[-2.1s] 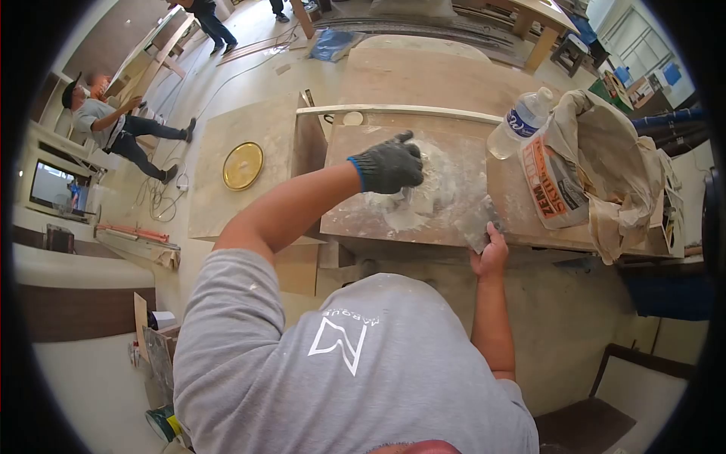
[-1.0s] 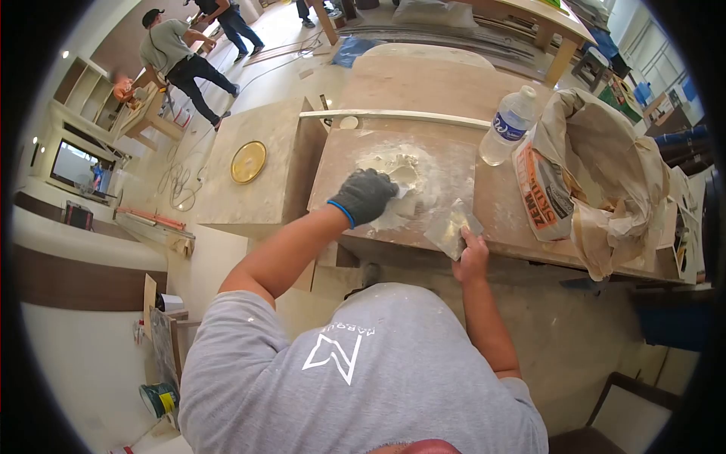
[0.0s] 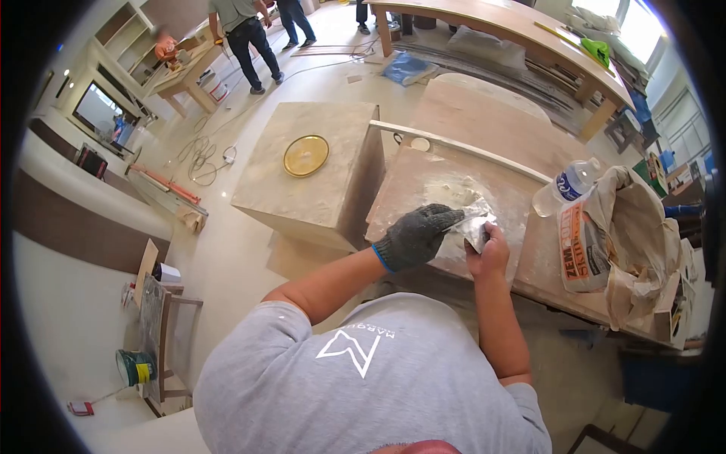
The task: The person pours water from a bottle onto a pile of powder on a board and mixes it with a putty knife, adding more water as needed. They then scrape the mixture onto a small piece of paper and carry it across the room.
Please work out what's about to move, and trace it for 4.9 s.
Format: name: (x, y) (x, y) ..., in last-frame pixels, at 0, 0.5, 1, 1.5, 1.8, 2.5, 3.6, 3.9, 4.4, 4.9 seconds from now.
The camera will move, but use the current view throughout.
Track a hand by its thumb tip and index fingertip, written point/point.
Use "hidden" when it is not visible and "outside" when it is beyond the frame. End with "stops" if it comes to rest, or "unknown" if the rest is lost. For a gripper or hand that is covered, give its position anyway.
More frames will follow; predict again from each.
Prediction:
metal putty scraper blade: (465, 218) (457, 212) (453, 212) (447, 210) (468, 226) (485, 190) (479, 184) (482, 176) (461, 194) (438, 223)
wide metal putty scraper blade: (478, 230) (473, 231) (461, 240) (495, 227) (467, 242) (502, 264) stops
left hand: (440, 229)/(461, 214) (421, 222)/(443, 210) (449, 202)/(448, 206) (436, 216)/(450, 208) (459, 222)/(478, 220) (473, 190)/(479, 187) (469, 177)/(475, 178) (475, 170)/(477, 169) (447, 193)/(448, 187) (436, 219)/(430, 217)
right hand: (486, 222)/(482, 215) (491, 225)/(487, 217) (473, 229)/(467, 227) (507, 227)/(504, 223) (478, 247)/(483, 246) (512, 268)/(515, 260) stops

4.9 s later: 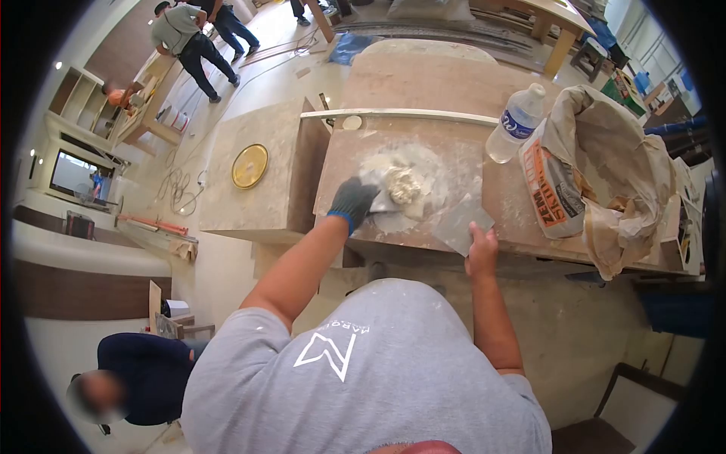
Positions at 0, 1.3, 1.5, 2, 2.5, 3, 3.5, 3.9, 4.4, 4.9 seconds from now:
metal putty scraper blade: (380, 199) (396, 194) (403, 196) (392, 209) (393, 191) (390, 179) (387, 184) (359, 158) (348, 162) (362, 194)
wide metal putty scraper blade: (463, 225) (464, 224) (465, 224) (467, 224) (463, 223) (422, 196) (422, 192) (406, 190) (391, 192) (392, 198)
left hand: (376, 195)/(371, 194) (379, 198)/(391, 192) (379, 195)/(393, 190) (372, 217)/(387, 209) (371, 197)/(382, 189) (362, 198)/(376, 181) (349, 194)/(371, 180) (332, 180)/(335, 167) (329, 157)/(339, 148) (351, 186)/(350, 179)
right hand: (473, 224)/(474, 214) (475, 223)/(478, 213) (476, 222)/(478, 212) (476, 222)/(479, 212) (472, 222)/(471, 213) (430, 186)/(421, 179) (435, 193)/(430, 181) (426, 186)/(417, 169) (404, 183)/(391, 170) (411, 185)/(393, 171)

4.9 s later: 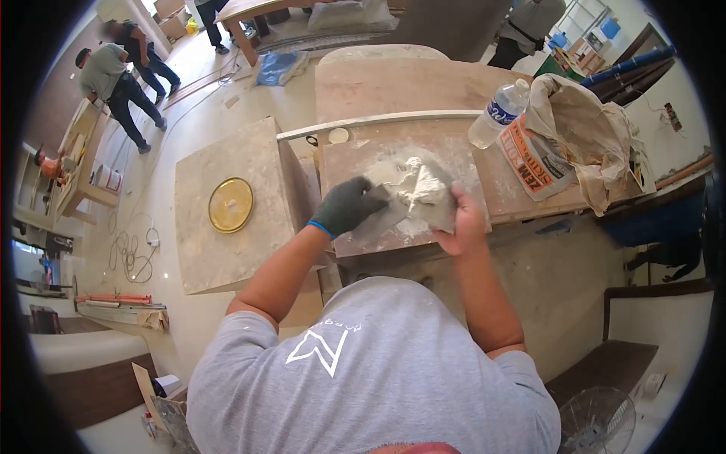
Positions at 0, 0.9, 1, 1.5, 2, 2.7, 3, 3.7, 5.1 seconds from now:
metal putty scraper blade: (383, 204) (355, 206) stops
wide metal putty scraper blade: (431, 199) (446, 220) stops
left hand: (381, 198)/(369, 192) (351, 315)/(339, 313) (359, 336)/(348, 334) (344, 377)/(340, 375) (316, 433)/(320, 427) (316, 436)/(317, 433) (318, 432)/(318, 431) (304, 427)/(305, 428) (333, 411)/(336, 404)
right hand: (456, 182)/(432, 173) (438, 314)/(437, 313) (445, 333)/(443, 332) (469, 356)/(464, 356) (392, 351)/(389, 350) (360, 348)/(357, 347) (348, 341)/(346, 340) (326, 328)/(324, 327) (388, 347)/(388, 347)

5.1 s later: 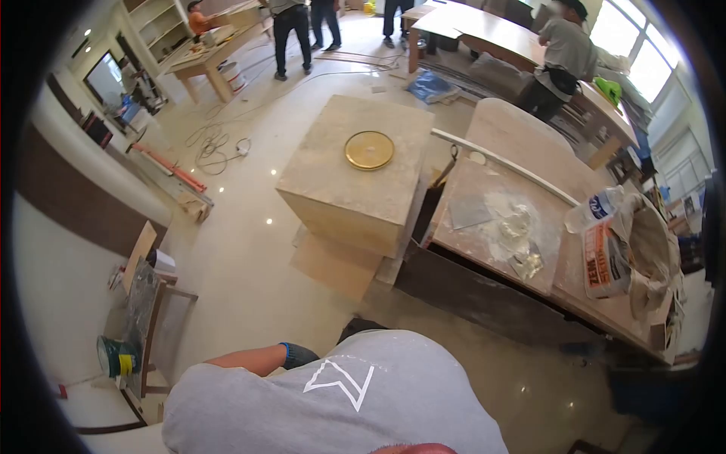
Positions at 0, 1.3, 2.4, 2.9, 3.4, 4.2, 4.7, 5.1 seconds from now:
metal putty scraper blade: (470, 212) (478, 213) (501, 230) (482, 231) (457, 232) (162, 313) (207, 361) (193, 334)
wide metal putty scraper blade: (526, 262) (533, 263) (543, 274) (544, 269) (479, 236) (173, 269) (125, 238) (104, 249)
left hand: (318, 373)/(323, 370) (472, 222)/(469, 199) (504, 234)/(501, 227) (521, 257)/(525, 253) (457, 263)/(473, 245) (160, 327)/(154, 321) (200, 359)/(204, 361) (183, 332)/(187, 334)
right hand: (419, 341)/(417, 342) (527, 277)/(548, 262) (560, 266)/(549, 261) (559, 266)/(550, 260) (490, 221)/(471, 219) (162, 255)/(160, 263) (116, 230)/(116, 238) (96, 245)/(97, 253)

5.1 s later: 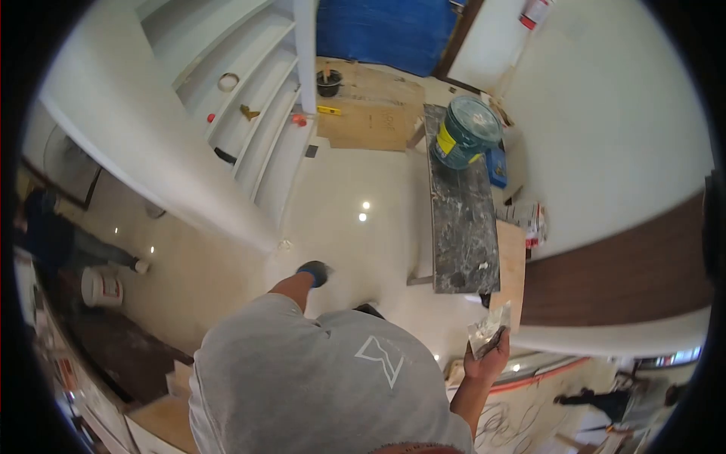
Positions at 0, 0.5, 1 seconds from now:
metal putty scraper blade: (329, 272) (397, 312) (371, 410)
wide metal putty scraper blade: (489, 330) (537, 293) (534, 304)
left hand: (330, 274)/(332, 270) (395, 319)/(389, 316) (372, 411)/(365, 407)
right hand: (508, 329)/(500, 316) (551, 286)/(542, 277) (547, 294)/(536, 290)

